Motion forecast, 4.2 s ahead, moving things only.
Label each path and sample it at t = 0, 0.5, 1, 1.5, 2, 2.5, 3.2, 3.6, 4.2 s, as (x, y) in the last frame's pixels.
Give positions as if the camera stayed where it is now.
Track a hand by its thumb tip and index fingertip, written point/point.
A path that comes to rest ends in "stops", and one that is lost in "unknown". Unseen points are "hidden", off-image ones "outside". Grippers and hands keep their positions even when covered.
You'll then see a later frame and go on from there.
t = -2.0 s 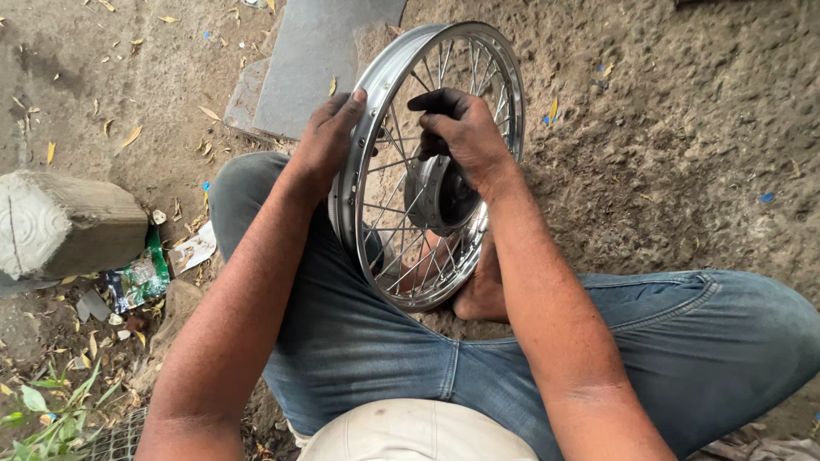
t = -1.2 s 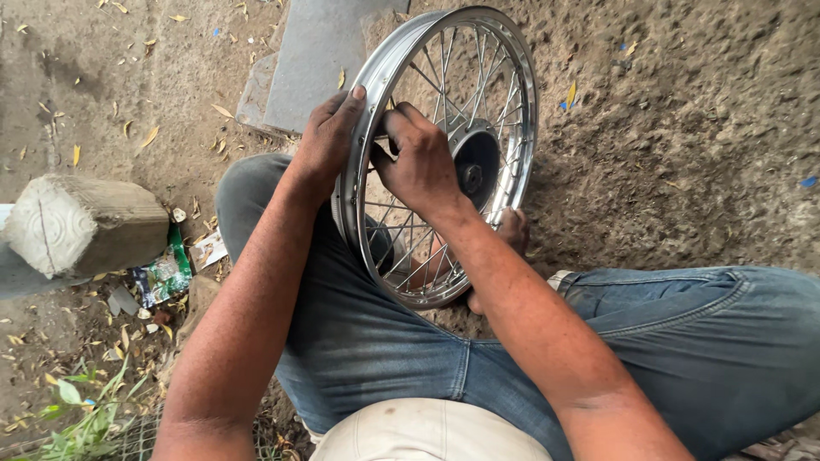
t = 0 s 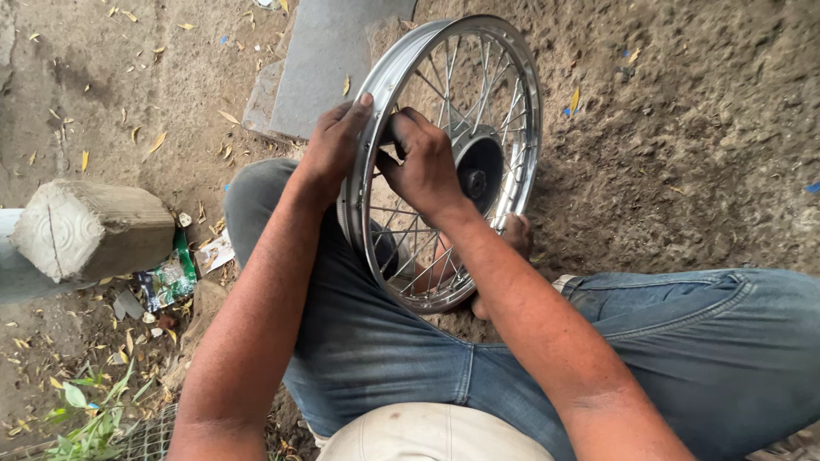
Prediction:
chrome spoked motorcycle wheel: (452, 166) (451, 164) (455, 167) (456, 157) (466, 164) (468, 164) (461, 163) (457, 164) (471, 168)
left hand: (364, 97)/(381, 112) (361, 97)/(378, 110) (369, 93)/(384, 101) (369, 90)/(380, 110) (369, 88)/(384, 100) (371, 90)/(389, 112) (371, 93)/(392, 100) (389, 89)/(404, 91) (447, 124)/(455, 129)
right hand: (378, 143)/(382, 130) (382, 187)/(380, 163) (376, 170)/(387, 162) (397, 174)/(398, 158) (385, 193)/(394, 198) (391, 202)/(393, 185) (385, 233)/(377, 219) (395, 216)/(398, 204) (445, 139)/(451, 130)

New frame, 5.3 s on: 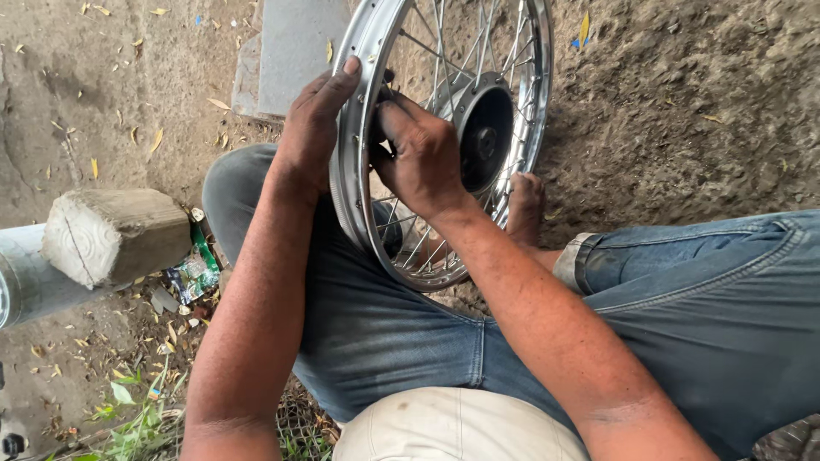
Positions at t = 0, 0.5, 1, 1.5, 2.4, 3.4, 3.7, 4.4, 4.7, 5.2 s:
chrome spoked motorcycle wheel: (456, 133) (449, 135) (446, 131) (446, 135) (444, 131) (432, 138) (443, 136) (459, 140) (459, 140) (452, 136)
left hand: (347, 68)/(372, 85) (344, 66)/(367, 88) (337, 64)/(361, 85) (342, 66)/(362, 87) (344, 59)/(364, 78) (370, 67)/(380, 56) (340, 69)/(363, 78) (344, 68)/(369, 90) (344, 70)/(369, 93) (337, 68)/(363, 92)
right hand: (372, 134)/(367, 115) (360, 137)/(360, 129) (381, 170)/(376, 150) (356, 175)/(361, 159) (360, 163)/(364, 149) (398, 138)/(397, 119) (408, 109)/(400, 96) (369, 136)/(371, 138) (366, 132)/(368, 129) (391, 137)/(386, 120)

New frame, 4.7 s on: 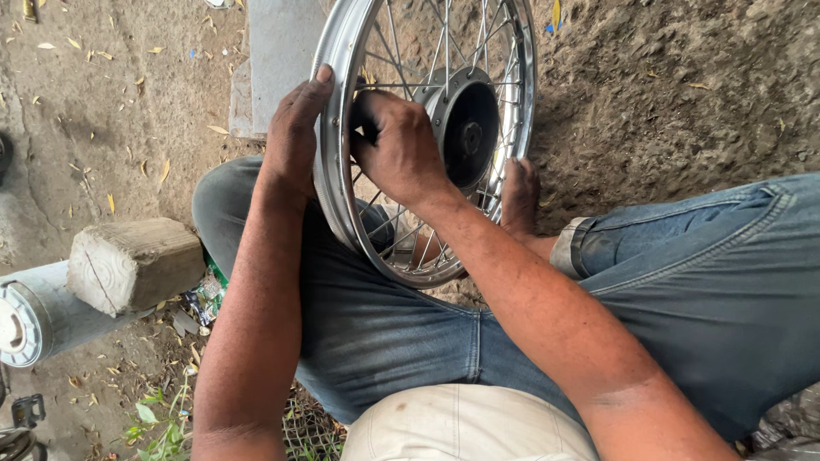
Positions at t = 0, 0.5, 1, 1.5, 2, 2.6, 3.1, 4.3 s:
chrome spoked motorcycle wheel: (438, 128) (430, 125) (432, 124) (432, 123) (425, 122) (462, 102) (432, 121) (447, 126)
left hand: (319, 73)/(347, 94) (311, 71)/(341, 93) (317, 72)/(342, 89) (319, 67)/(342, 85) (315, 63)/(342, 82) (439, 101)/(446, 45) (338, 71)/(347, 74) (327, 74)/(349, 84)
right hand: (347, 130)/(348, 127) (372, 132)/(365, 117) (356, 161)/(354, 161) (369, 161)/(363, 158) (379, 134)/(365, 108) (456, 109)/(449, 93) (389, 106)/(384, 84) (369, 116)/(366, 127)

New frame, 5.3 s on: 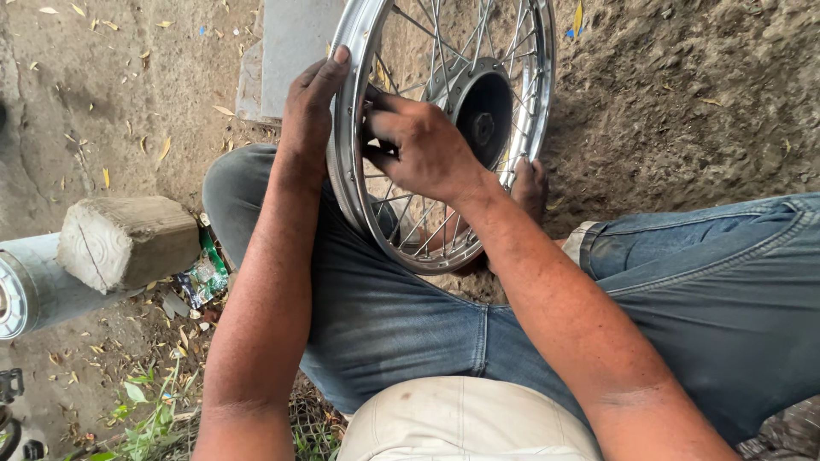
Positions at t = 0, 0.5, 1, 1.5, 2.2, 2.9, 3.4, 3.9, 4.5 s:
left hand: (340, 54)/(362, 79) (342, 53)/(361, 76) (342, 53)/(363, 65) (378, 43)/(392, 8) (347, 53)/(369, 65) (346, 55)/(369, 72) (345, 53)/(366, 70) (348, 51)/(367, 66) (344, 50)/(363, 61)
right hand: (365, 149)/(363, 140) (361, 131)/(370, 124) (359, 179)/(377, 176) (385, 154)/(393, 148) (428, 78)/(426, 73) (390, 123)/(390, 82) (400, 147)/(365, 130) (387, 147)/(371, 113) (415, 173)/(416, 165)

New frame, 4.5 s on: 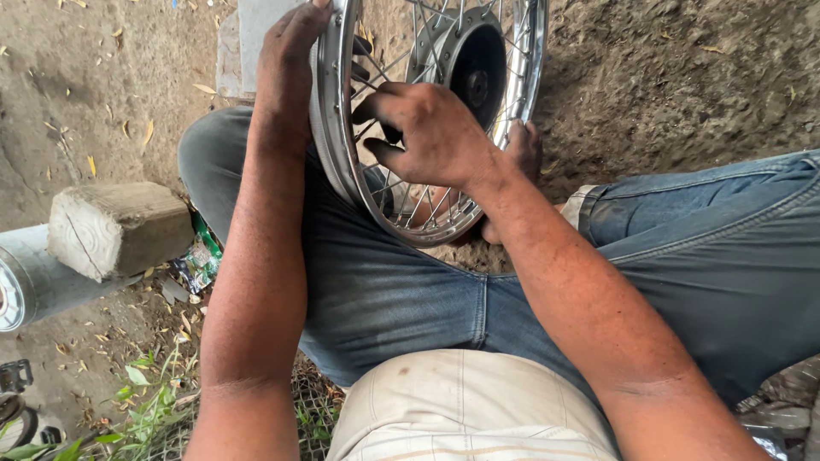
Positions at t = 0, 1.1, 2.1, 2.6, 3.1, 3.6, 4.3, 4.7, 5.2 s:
chrome spoked motorcycle wheel: (442, 82) (441, 82) (458, 81) (460, 76) (461, 82) (453, 77) (457, 84) (451, 50) (459, 71)
left hand: (312, 10)/(335, 22) (323, 9)/(343, 22) (401, 11)/outside (328, 19)/(361, 27) (327, 17)/(347, 41) (325, 7)/(350, 31) (344, 2)/(360, 26) (414, 19)/outside (363, 27)/(380, 19)
right hand: (399, 143)/(399, 135) (349, 132)/(358, 119) (401, 86)/(404, 86) (391, 91)/(381, 75) (357, 104)/(354, 87) (387, 104)/(386, 79) (397, 107)/(392, 113) (404, 98)/(390, 101) (386, 61)/(396, 35)

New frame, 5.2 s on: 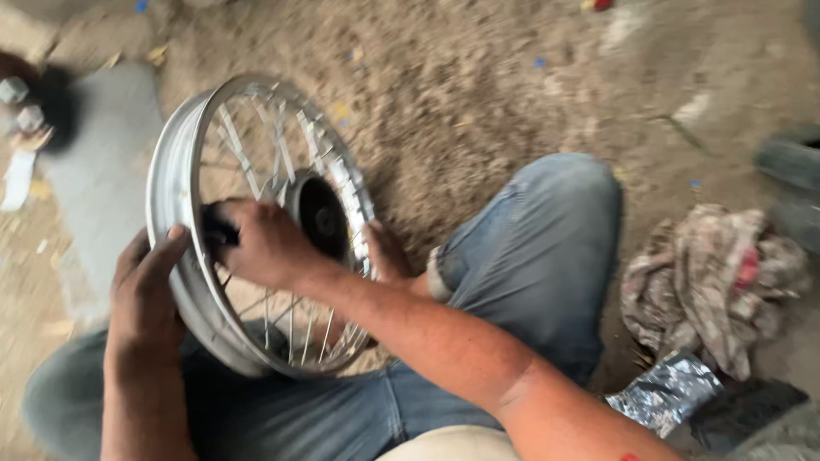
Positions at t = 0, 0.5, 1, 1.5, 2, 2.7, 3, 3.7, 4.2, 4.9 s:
left hand: (175, 229)/(192, 215) (117, 228)/(167, 234) (125, 225)/(176, 224) (129, 228)/(174, 231) (133, 227)/(176, 228) (132, 222)/(167, 234) (130, 221)/(167, 228) (133, 221)/(169, 228) (129, 225)/(170, 231) (137, 221)/(175, 226)
right hand: (208, 243)/(210, 221) (190, 247)/(195, 245) (199, 252)/(201, 246) (184, 255)/(191, 248) (186, 257)/(190, 255) (189, 283)/(185, 271) (190, 281)/(182, 270) (188, 284)/(181, 269) (217, 251)/(209, 251) (183, 250)/(189, 247)

